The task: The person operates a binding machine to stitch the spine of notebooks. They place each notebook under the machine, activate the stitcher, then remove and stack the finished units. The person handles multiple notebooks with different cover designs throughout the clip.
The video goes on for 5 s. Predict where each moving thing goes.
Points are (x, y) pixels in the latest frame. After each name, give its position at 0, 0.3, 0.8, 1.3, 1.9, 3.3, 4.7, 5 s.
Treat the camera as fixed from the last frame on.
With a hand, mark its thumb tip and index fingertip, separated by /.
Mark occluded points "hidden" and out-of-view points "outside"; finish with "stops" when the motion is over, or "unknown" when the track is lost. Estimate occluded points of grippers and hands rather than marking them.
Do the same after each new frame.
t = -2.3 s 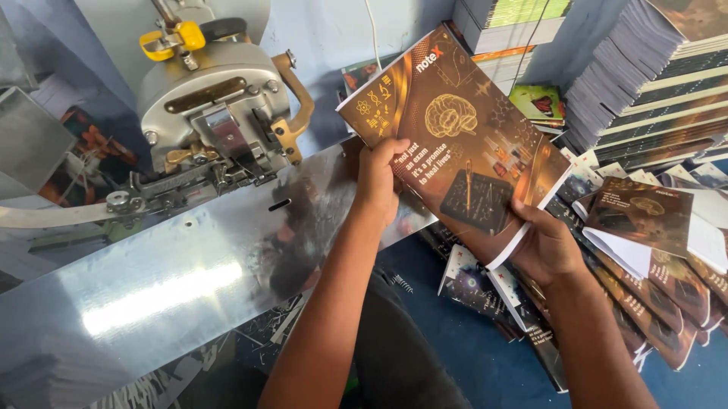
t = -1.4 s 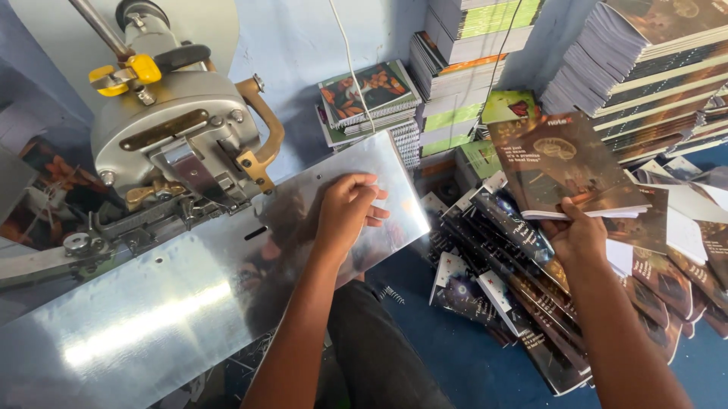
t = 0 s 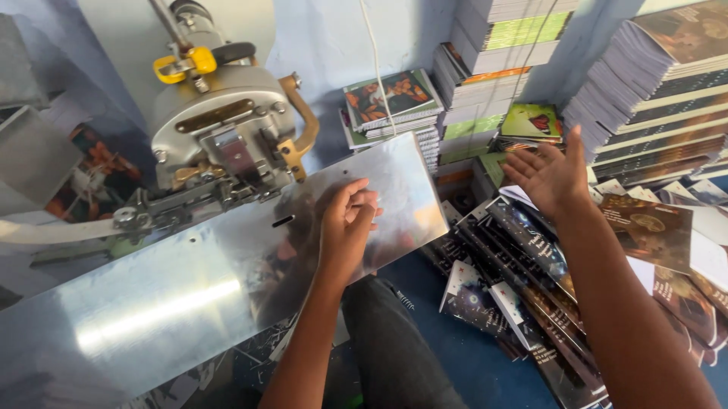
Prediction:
left hand: (370, 206)/(369, 182) (339, 221)/(333, 197) (277, 249)/(268, 227) (185, 306)/(172, 283) outside outside outside outside
right hand: (580, 128)/(538, 144) (500, 114)/(465, 119) (341, 183)/(336, 164) (239, 259)/(220, 235) (220, 258)/(204, 232) (228, 250)/(209, 225) outside outside

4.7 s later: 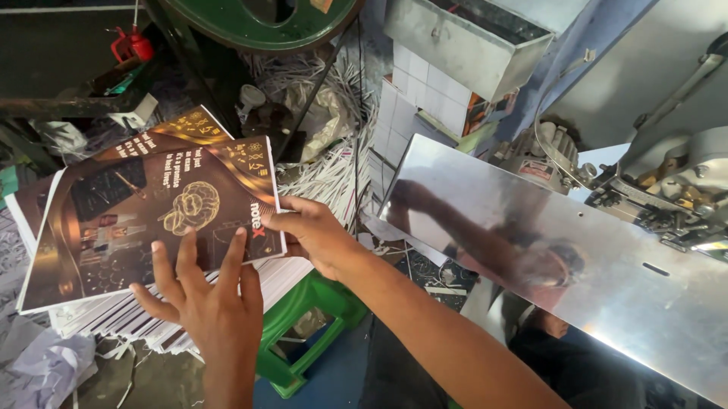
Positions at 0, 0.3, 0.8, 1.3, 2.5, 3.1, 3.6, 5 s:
brown noteX notebook with brain cover: (154, 223) (152, 225) (192, 209) (372, 208) (510, 240) (505, 249) (503, 243) (413, 217)
left hand: (241, 269)/(240, 244) (153, 298)/(131, 303) (215, 268)/(169, 251) (323, 239)/(313, 221) (504, 212)/(540, 183) (482, 226)/(493, 204) (445, 203)/(435, 189) (341, 240)/(342, 221)
right hand: (266, 214)/(261, 209) (264, 237)/(264, 227) (302, 275)/(300, 249) (422, 235)/(441, 196) (547, 303)/(543, 281) (549, 308)/(542, 288) (555, 311)/(551, 289) (509, 314)/(505, 301)

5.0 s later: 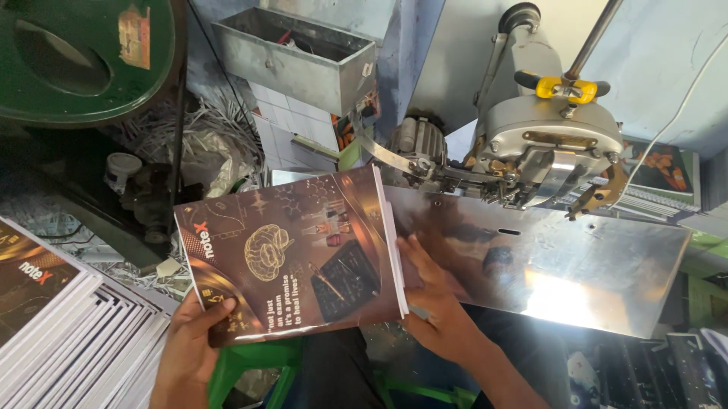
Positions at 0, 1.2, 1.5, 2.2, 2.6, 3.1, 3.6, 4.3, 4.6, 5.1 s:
brown noteX notebook with brain cover: (290, 256) (306, 221) (326, 223) (359, 230) (391, 240) (430, 249) (458, 250) (463, 250) (461, 252) (487, 257)
left hand: (229, 302)/(228, 281) (231, 183)/(234, 170) (264, 186)/(260, 175) (299, 189)/(287, 187) (329, 196)/(316, 197) (368, 204)/(354, 205) (395, 206)/(381, 208) (401, 208)/(385, 208) (401, 208)/(381, 202) (424, 218)/(424, 195)
right hand: (399, 319)/(393, 308) (376, 213)/(370, 205) (391, 200)/(393, 198) (427, 210)/(435, 222) (463, 216)/(473, 225) (508, 223)/(516, 239) (539, 230)/(565, 226) (547, 232)/(556, 202) (545, 234)/(555, 203) (567, 239)/(583, 211)

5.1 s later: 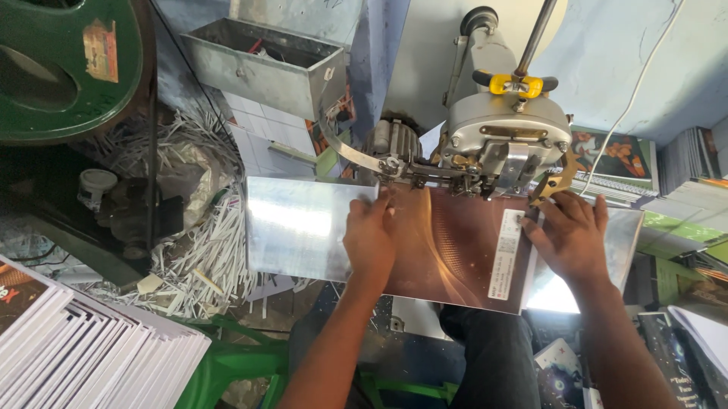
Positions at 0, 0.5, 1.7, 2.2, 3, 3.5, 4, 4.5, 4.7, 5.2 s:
brown noteX notebook with brain cover: (453, 248) (482, 250) (509, 254) (527, 254) (540, 259) (549, 259) (618, 272) (686, 274) outside (702, 283)
left hand: (392, 213)/(391, 191) (418, 218)/(416, 197) (439, 231)/(442, 196) (454, 236)/(459, 211) (466, 240)/(471, 216) (470, 248)/(478, 213) (538, 277)/(525, 249) (683, 282)/(622, 242) outside/(692, 245) (622, 238)/(622, 230)
right hand: (526, 227)/(539, 200) (560, 231)/(568, 200) (512, 220)/(522, 204) (499, 222)/(509, 197) (513, 225)/(525, 201) (565, 238)/(559, 197) (636, 252)/(646, 219) outside outside (663, 337)/(694, 312)

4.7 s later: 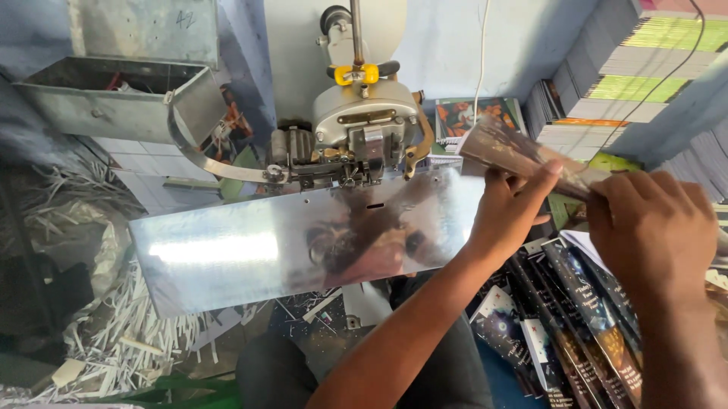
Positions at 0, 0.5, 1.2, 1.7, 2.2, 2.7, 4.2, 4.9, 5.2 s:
brown noteX notebook with brain cover: (540, 165) (532, 194) (526, 227) (541, 225) (653, 227) (705, 220) (634, 248) stops
left hand: (548, 174)/(526, 165) (478, 175)/(481, 169) (465, 176)/(481, 182) (484, 186)/(486, 182) (473, 206)/(474, 199) (468, 213)/(472, 206) (433, 219)/(436, 211) (365, 224)/(369, 213) (317, 231)/(320, 218)
right hand: (594, 189)/(611, 204) (520, 247)/(537, 218) (582, 292)/(569, 283) (580, 294)/(568, 291) (652, 289)/(652, 288) (678, 256)/(668, 263) (582, 190)/(570, 188) (423, 210)/(417, 192) (353, 233)/(346, 209)

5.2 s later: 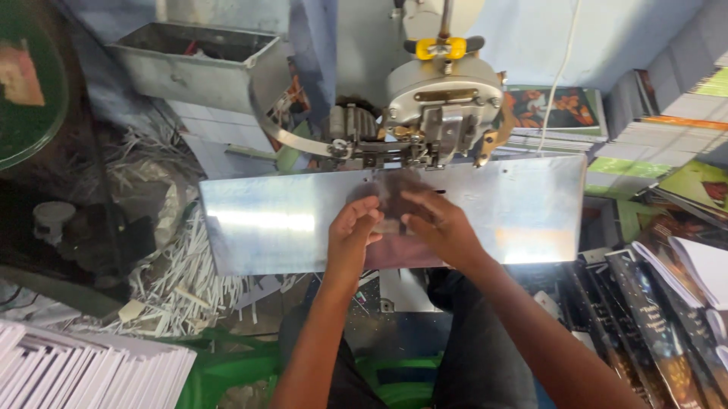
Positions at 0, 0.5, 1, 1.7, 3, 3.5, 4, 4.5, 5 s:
brown noteX notebook with brain cover: hidden outside outside outside outside outside outside (109, 299) (155, 279)
left hand: (373, 213)/(376, 200) (288, 224)/(289, 209) (177, 257)/(158, 236) (26, 350)/outside outside/(3, 386) outside outside/(11, 405) (104, 337)/(101, 319) (121, 298)/(122, 286)
right hand: (408, 220)/(403, 195) (334, 216)/(317, 188) (307, 204)/(299, 169) (308, 204)/(300, 169) (52, 349)/(63, 352) (84, 382)/(92, 371) (179, 362)/(180, 347) (253, 288)/(266, 258) (279, 255)/(277, 216)

